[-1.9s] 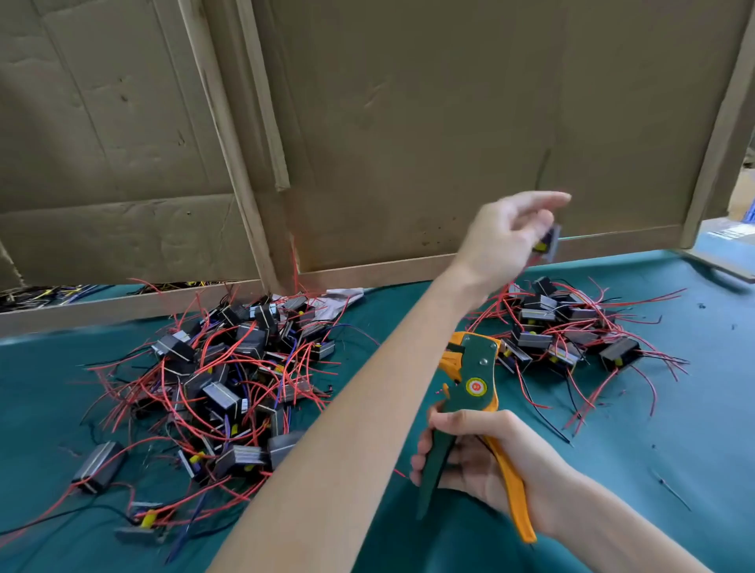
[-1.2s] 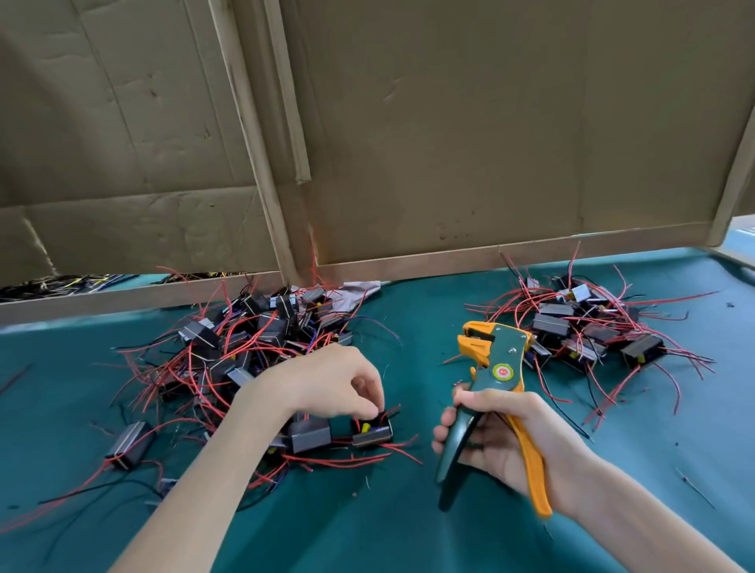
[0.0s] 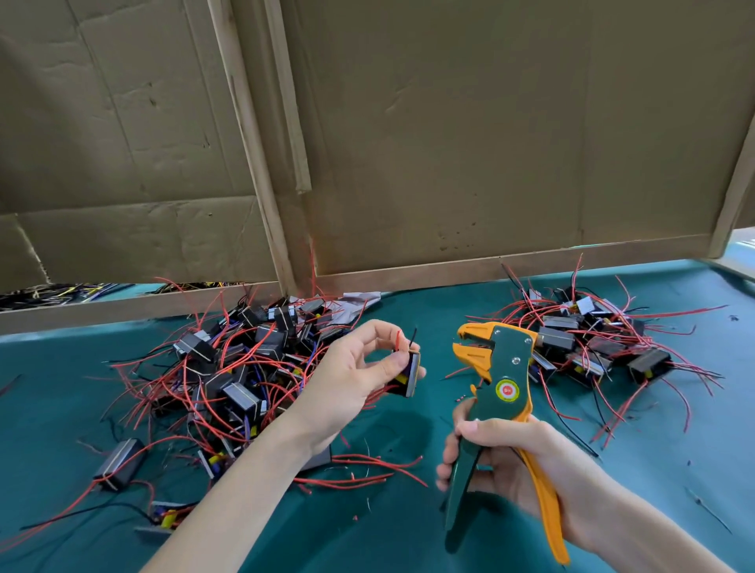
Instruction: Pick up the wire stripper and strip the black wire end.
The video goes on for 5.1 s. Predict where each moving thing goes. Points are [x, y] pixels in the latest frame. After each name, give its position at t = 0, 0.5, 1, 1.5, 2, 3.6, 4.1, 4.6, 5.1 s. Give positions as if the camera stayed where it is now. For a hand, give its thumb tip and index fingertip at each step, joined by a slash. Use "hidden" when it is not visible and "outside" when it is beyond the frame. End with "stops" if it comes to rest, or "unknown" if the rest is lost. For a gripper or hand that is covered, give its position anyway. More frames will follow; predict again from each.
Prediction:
green and orange wire stripper: [507, 391] [499, 402] [499, 415] [498, 429] [513, 397] hidden [506, 405] [506, 402] [505, 411]
grey module with red and black wires: [407, 371] [396, 376] [384, 392] [371, 402] [395, 375] hidden [383, 345] [384, 342] [402, 365]
left hand: [406, 354]/[404, 352] [411, 352]/[417, 349] [417, 369]/[420, 373] [413, 381]/[412, 387] [402, 356]/[425, 359] unknown
right hand: [453, 441]/[449, 435] [444, 461]/[448, 455] [452, 477]/[455, 478] [440, 490]/[460, 496] [456, 454]/[459, 444] unknown

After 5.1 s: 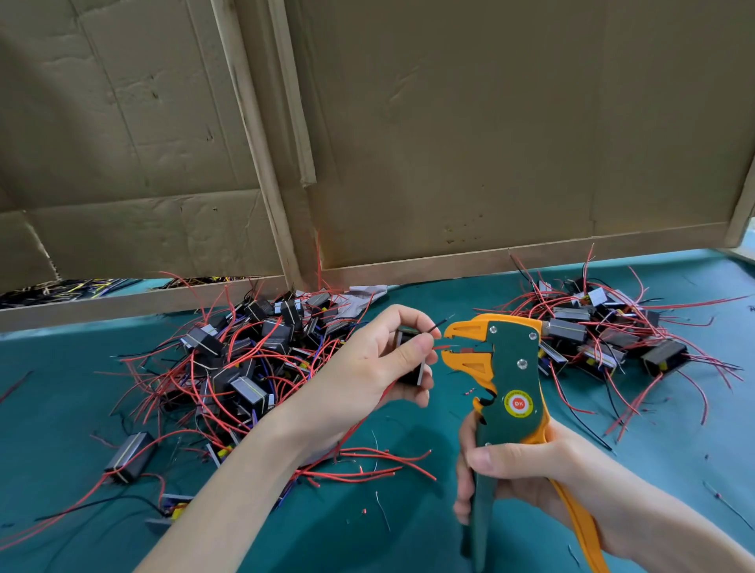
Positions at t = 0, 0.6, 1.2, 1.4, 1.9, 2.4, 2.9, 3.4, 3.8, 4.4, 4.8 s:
green and orange wire stripper: [517, 404] [521, 407] [511, 408] [514, 407] [509, 413] [554, 362] [522, 407] [521, 414] [521, 417] [521, 383] [516, 389]
grey module with red and black wires: [410, 358] [409, 365] [406, 366] [407, 368] [400, 368] [417, 350] [401, 366] [397, 379] [396, 378] [432, 303] [450, 330]
left hand: [433, 342]/[438, 339] [436, 349]/[435, 350] [424, 351]/[427, 346] [429, 354]/[428, 346] [421, 364]/[423, 350] [450, 345]/[437, 331] [428, 360]/[416, 345] [425, 377]/[420, 359] [422, 374]/[419, 358] [449, 312]/[451, 313] [462, 331]/[470, 338]
right hand: [465, 466]/[466, 463] [469, 471]/[475, 472] [460, 479]/[463, 475] [462, 479]/[467, 477] [463, 485]/[463, 484] [494, 426]/[491, 411] [483, 490]/[481, 480] [477, 497]/[488, 491] [457, 483]/[489, 494] [469, 449]/[465, 443] [462, 448]/[459, 436]

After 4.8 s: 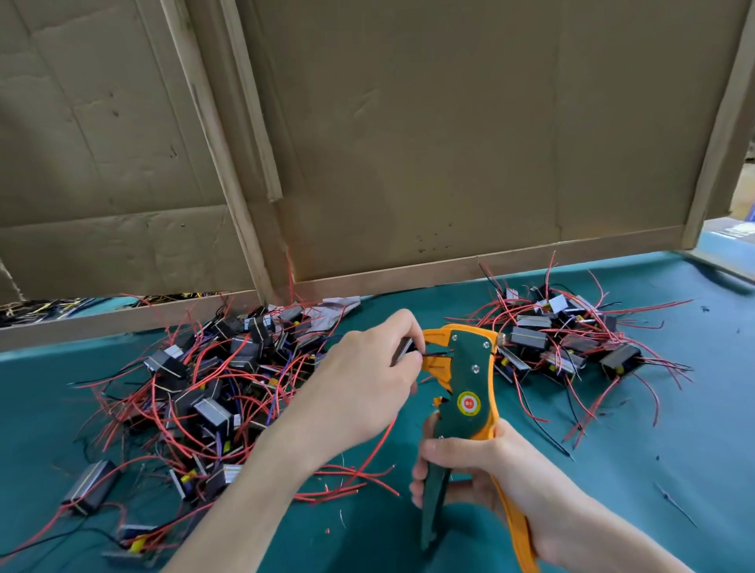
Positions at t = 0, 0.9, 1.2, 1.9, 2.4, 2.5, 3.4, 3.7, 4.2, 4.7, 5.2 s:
green and orange wire stripper: [470, 404] [472, 397] [467, 395] [466, 401] [469, 399] [470, 399] [481, 389] [475, 394] [453, 417] [450, 429] [450, 436]
grey module with red and black wires: [402, 350] [509, 311] [539, 301] stops
grey metal module casing: hidden hidden hidden hidden hidden hidden [337, 442] [346, 439] [333, 444] [330, 455] [334, 461]
left hand: [418, 348]/[425, 355] [552, 292]/[516, 266] [307, 373]/[338, 371] [302, 405]/[300, 400] [255, 351]/[260, 343] [263, 364]/[278, 355] [349, 385]/[341, 375] [362, 392]/[357, 387] [331, 390]/[348, 384] [351, 394]/[362, 390] [361, 397]/[375, 398]
right hand: [415, 466]/[416, 453] [429, 462]/[417, 448] [423, 445]/[421, 438] [421, 448]/[419, 444] [422, 445]/[421, 441] [420, 444]/[422, 438] [432, 429]/[429, 424] [424, 442]/[424, 437] [406, 484]/[412, 479] [402, 498]/[412, 495] [404, 511]/[411, 506]

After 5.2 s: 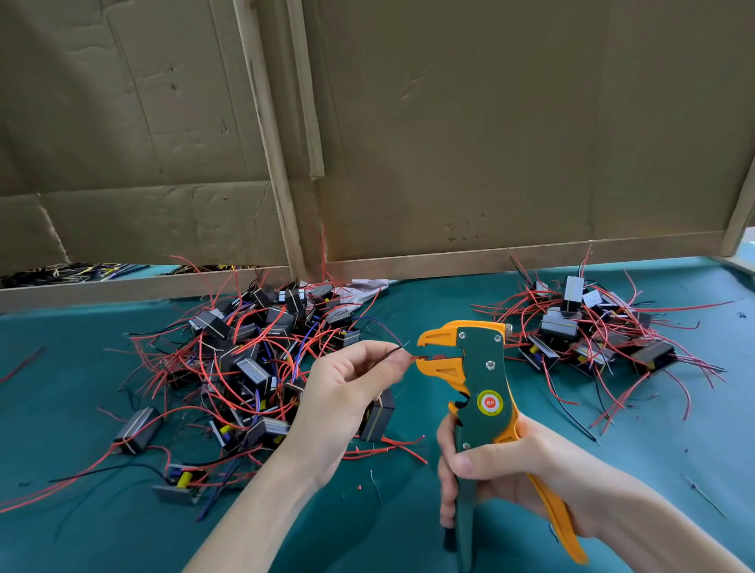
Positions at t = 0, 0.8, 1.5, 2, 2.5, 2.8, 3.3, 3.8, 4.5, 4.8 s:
green and orange wire stripper: [490, 403] [493, 388] [487, 401] [489, 407] [488, 402] [484, 385] [501, 373] [502, 372] [514, 366] [519, 362]
grey metal module casing: [377, 417] [359, 421] [383, 415] [369, 423] [372, 429] [394, 434] stops
green circuit board with wires: hidden hidden hidden hidden hidden [402, 343] [557, 264] [367, 362] [403, 475] [383, 419]
left hand: [407, 359]/[419, 361] [384, 356]/[396, 386] [404, 357]/[408, 359] [406, 363]/[410, 370] [406, 368]/[410, 374] [415, 290]/[421, 295] [513, 206]/[518, 210] [314, 332]/[320, 341] [387, 475]/[395, 471] [354, 411]/[360, 419]
right hand: [443, 467]/[448, 465] [437, 446]/[439, 436] [445, 467]/[448, 463] [445, 478]/[453, 472] [429, 461]/[464, 476] [448, 449]/[441, 440] [473, 404]/[462, 410] [470, 400]/[461, 408] [483, 394]/[471, 402] [484, 387]/[484, 397]

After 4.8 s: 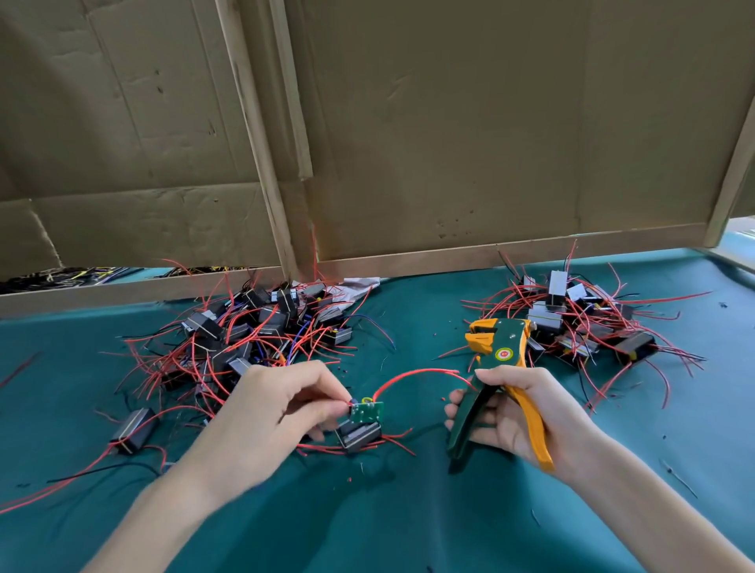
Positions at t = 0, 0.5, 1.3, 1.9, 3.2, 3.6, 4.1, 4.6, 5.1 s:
green and orange wire stripper: [503, 356] [501, 357] [483, 361] [486, 360] [516, 344] [513, 348] [515, 346] [514, 348] [509, 353]
grey metal module casing: [360, 435] [360, 435] [360, 435] [384, 407] [442, 321] [463, 311] [487, 300] [479, 302] [479, 302]
green circuit board with wires: [367, 412] [355, 420] [373, 408] [378, 401] hidden hidden hidden [478, 301] [478, 301]
left hand: [342, 406]/[347, 414] [313, 435]/[349, 425] [269, 471]/[332, 462] [375, 413]/[377, 401] [425, 318]/[441, 315] [433, 324]/[441, 312] [473, 313]/[478, 294] [435, 283]/[449, 251] [312, 385]/[321, 370]
right hand: [470, 380]/[469, 390] [471, 385]/[464, 391] [457, 396]/[450, 397] [461, 395]/[453, 398] [482, 371]/[471, 377] [480, 376]/[472, 387] [479, 374]/[470, 376] stops

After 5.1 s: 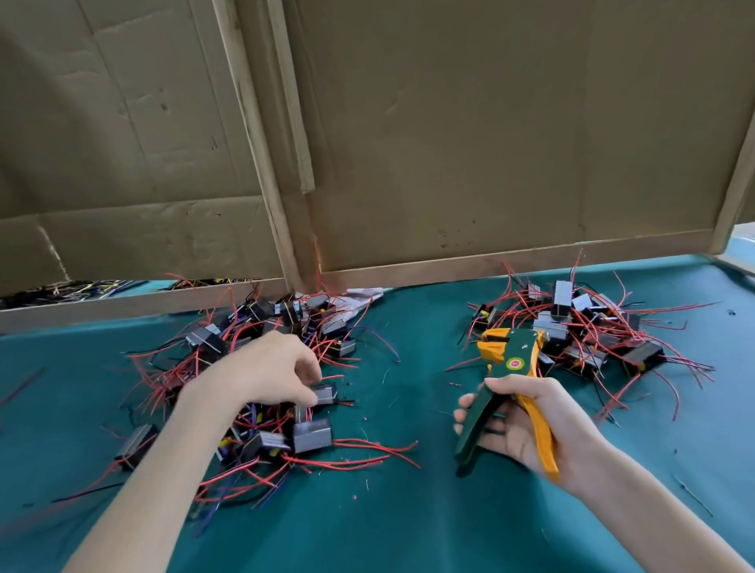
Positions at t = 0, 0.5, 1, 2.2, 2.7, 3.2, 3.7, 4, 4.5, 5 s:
green and orange wire stripper: [514, 365] [515, 366] [511, 365] [488, 396] [486, 393] [491, 392] [492, 397] [486, 386] [491, 383] [491, 380]
grey module with blue, red and black wires: [321, 396] [332, 312] [404, 372] [375, 348] [375, 349] [386, 349] [390, 353] [386, 350] [534, 269] hidden
left hand: [316, 399]/[325, 384] [335, 318]/[336, 301] [401, 353]/[415, 358] [412, 358]/[411, 359] [403, 351]/[408, 356] [405, 345]/[413, 339] [407, 351]/[415, 347] [402, 352]/[410, 350] [532, 256]/[533, 262] [339, 426]/[349, 423]
right hand: [479, 387]/[476, 393] [480, 389]/[475, 395] [477, 393]/[470, 403] [451, 456]/[447, 435] [437, 452]/[447, 444] [444, 453]/[441, 432] [440, 448]/[454, 449] [443, 444]/[441, 434] [457, 445]/[429, 419] [454, 432]/[446, 413]

